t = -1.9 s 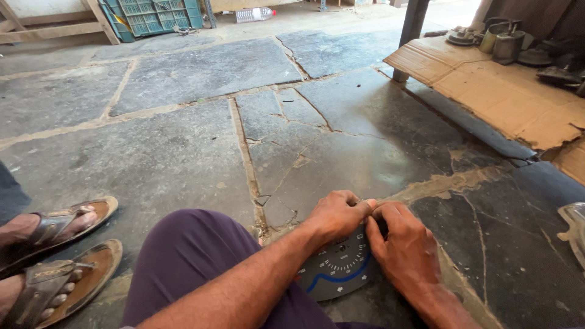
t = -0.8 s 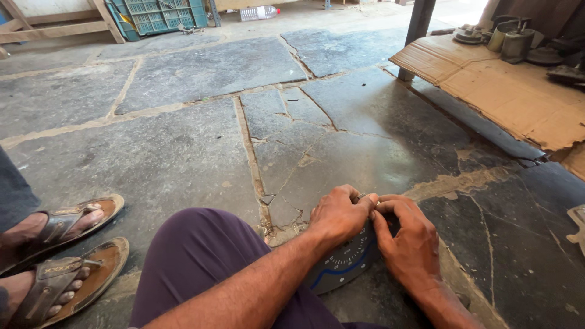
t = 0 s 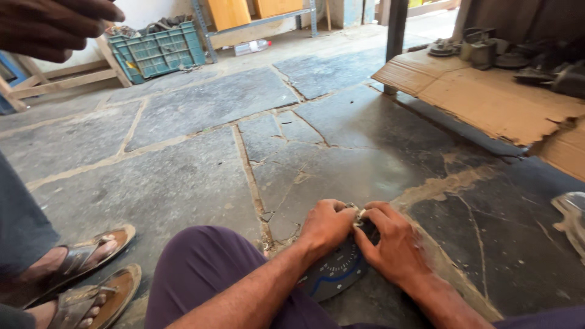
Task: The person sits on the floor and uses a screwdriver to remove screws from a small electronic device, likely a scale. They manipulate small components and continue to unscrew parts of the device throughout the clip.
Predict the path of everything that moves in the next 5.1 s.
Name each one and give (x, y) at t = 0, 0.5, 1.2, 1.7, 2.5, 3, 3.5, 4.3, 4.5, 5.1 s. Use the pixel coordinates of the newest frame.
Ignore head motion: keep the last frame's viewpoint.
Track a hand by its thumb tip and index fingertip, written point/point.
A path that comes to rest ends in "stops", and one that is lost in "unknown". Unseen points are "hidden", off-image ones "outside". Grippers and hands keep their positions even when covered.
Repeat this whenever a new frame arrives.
grey speedometer dial assembly: (336, 258) (340, 256) (348, 264) (344, 250) (340, 255) (338, 259) (337, 247) stops
screwdriver with yellow shaft and black handle: hidden (406, 290) (406, 290) (406, 290) (406, 290) (406, 290) (406, 290) (409, 289) (406, 289) (407, 213)
left hand: (353, 210)/(348, 214) (362, 222)/(349, 214) (356, 222)/(355, 218) (347, 220)/(348, 219) (356, 224)/(353, 212) (360, 225)/(348, 212) (345, 216)/(340, 212) (354, 213)/(340, 207) stops
right hand: (357, 230)/(362, 216) (365, 223)/(369, 217) (531, 118)/(366, 184) (434, 185)/(411, 188) (361, 221)/(368, 216) (361, 221)/(370, 218) (441, 318)/(460, 293) (422, 311)/(421, 289) (414, 306)/(413, 284) (406, 215)/(412, 215)

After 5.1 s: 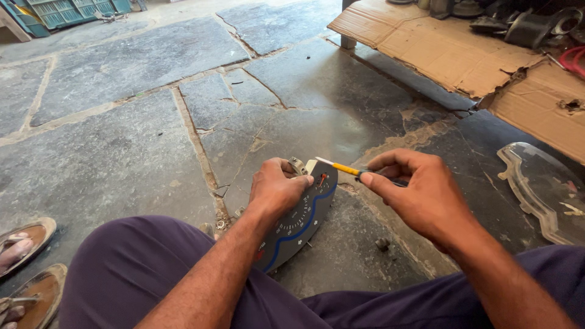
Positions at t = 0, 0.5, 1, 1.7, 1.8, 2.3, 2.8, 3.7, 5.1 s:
screwdriver with yellow shaft and black handle: (363, 175) (352, 188) (353, 174) (353, 180) (354, 179) (350, 177) (345, 176) stops
left hand: (310, 180)/(294, 174) (314, 181)/(293, 175) (314, 183)/(295, 180) (312, 181)/(297, 181) (311, 182)/(296, 184) (293, 174)/(297, 182) (286, 174)/(294, 178) (291, 175)/(297, 168) (297, 178)/(297, 170)
right hand: (362, 176)/(368, 174) (352, 184)/(354, 182) (360, 156)/(365, 161) (362, 168)/(363, 168) (364, 173)/(364, 169) (362, 168)/(366, 170) (357, 169)/(361, 170) (360, 173)/(368, 181) (355, 172)/(362, 150)

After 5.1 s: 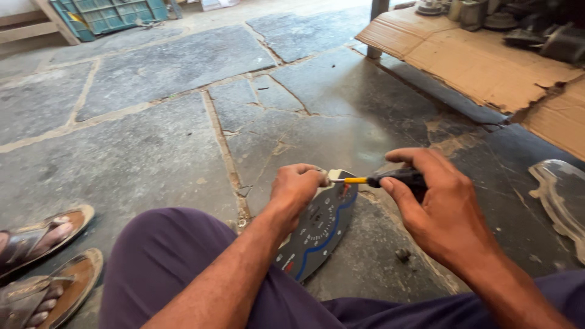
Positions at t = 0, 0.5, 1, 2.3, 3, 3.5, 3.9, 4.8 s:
screwdriver with yellow shaft and black handle: (375, 181) (373, 183) (373, 183) (366, 184) (361, 186) (355, 184) (355, 180) (357, 186)
left hand: (323, 183)/(323, 175) (325, 182)/(319, 174) (326, 174)/(320, 181) (321, 172)/(321, 185) (328, 186)/(328, 192) (330, 194)/(327, 192) (327, 189)/(323, 184) (325, 190)/(316, 181)
right hand: (384, 178)/(392, 158) (379, 176)/(388, 172) (383, 175)/(389, 173) (369, 184)/(379, 173) (362, 193)/(367, 166) (356, 190)/(374, 179) (356, 189)/(366, 167) (359, 193)/(373, 168)

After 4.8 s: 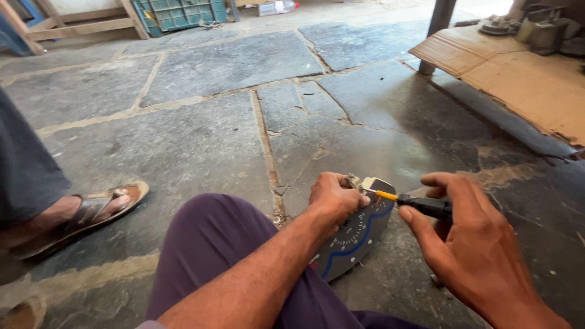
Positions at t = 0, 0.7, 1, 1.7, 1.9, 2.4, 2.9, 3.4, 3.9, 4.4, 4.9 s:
grey speedometer dial assembly: (349, 230) (355, 232) (355, 231) (353, 231) (352, 231) (353, 230) (353, 231) (348, 211) (348, 203) (350, 205) (352, 207)
screwdriver with yellow shaft and black handle: (407, 201) (399, 203) (399, 203) (398, 203) (399, 201) (400, 205) (399, 200) (404, 208) (412, 216) (415, 217) (410, 228)
left hand: (367, 201)/(358, 191) (370, 202)/(360, 193) (369, 203)/(360, 196) (368, 200)/(358, 195) (367, 199)/(357, 195) (368, 200)/(358, 197) (368, 203)/(358, 199) (361, 187)/(349, 172) (363, 193)/(350, 173) (366, 196)/(353, 177) (368, 203)/(358, 186)
right hand: (410, 209)/(427, 185) (412, 218)/(420, 194) (409, 206)/(427, 195) (411, 213)/(434, 214) (406, 216)/(427, 189) (418, 216)/(435, 221) (408, 210)/(431, 201) (414, 234)/(432, 223) (427, 209)/(414, 236) (414, 231)/(432, 234) (408, 236)/(427, 240)

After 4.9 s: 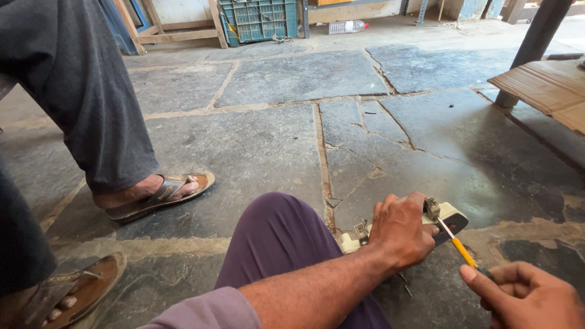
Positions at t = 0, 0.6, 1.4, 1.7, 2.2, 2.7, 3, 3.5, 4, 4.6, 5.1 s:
left hand: (434, 231)/(425, 212) (436, 232)/(428, 210) (439, 229)/(429, 208) (434, 231)/(429, 205) (440, 231)/(429, 208) (435, 229)/(433, 194) (434, 228)/(436, 192) (432, 230)/(436, 195) (429, 233)/(437, 206) stops
right hand: (473, 278)/(495, 287) (469, 275)/(481, 286) (483, 262)/(469, 267) (473, 270)/(477, 269) (477, 270)/(472, 263) (478, 267)/(478, 261) (479, 265)/(472, 269) (490, 259)/(480, 274) (478, 268)/(492, 277) (478, 263)/(474, 274) (470, 266)/(475, 271)

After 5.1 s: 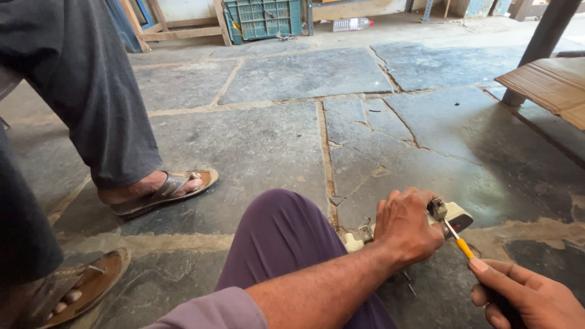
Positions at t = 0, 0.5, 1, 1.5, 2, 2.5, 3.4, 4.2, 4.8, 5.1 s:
grey speedometer dial assembly: (420, 230) (418, 227) (418, 228) (420, 229) (419, 229) (422, 227) (424, 235) (423, 229) (435, 227) (435, 234)
screwdriver with yellow shaft and black handle: (476, 264) (477, 262) (480, 267) (475, 266) (485, 269) (487, 266) (510, 239) (505, 239) (501, 258) (504, 262)
left hand: (439, 224)/(437, 206) (437, 222)/(442, 192) (448, 223)/(443, 202) (452, 225)/(444, 205) (439, 224)/(444, 202) (439, 221)/(441, 193) (436, 215)/(430, 183) (434, 211)/(432, 181) (446, 220)/(446, 187) (449, 225)/(449, 192)
right hand: (473, 265)/(478, 270) (476, 266)/(483, 270) (475, 274)/(490, 282) (475, 262)/(472, 276) (495, 252)/(467, 271) (493, 260)/(492, 271) (531, 248)/(540, 247) (529, 247)/(526, 252) (540, 263)/(524, 289) (506, 273)/(520, 279)

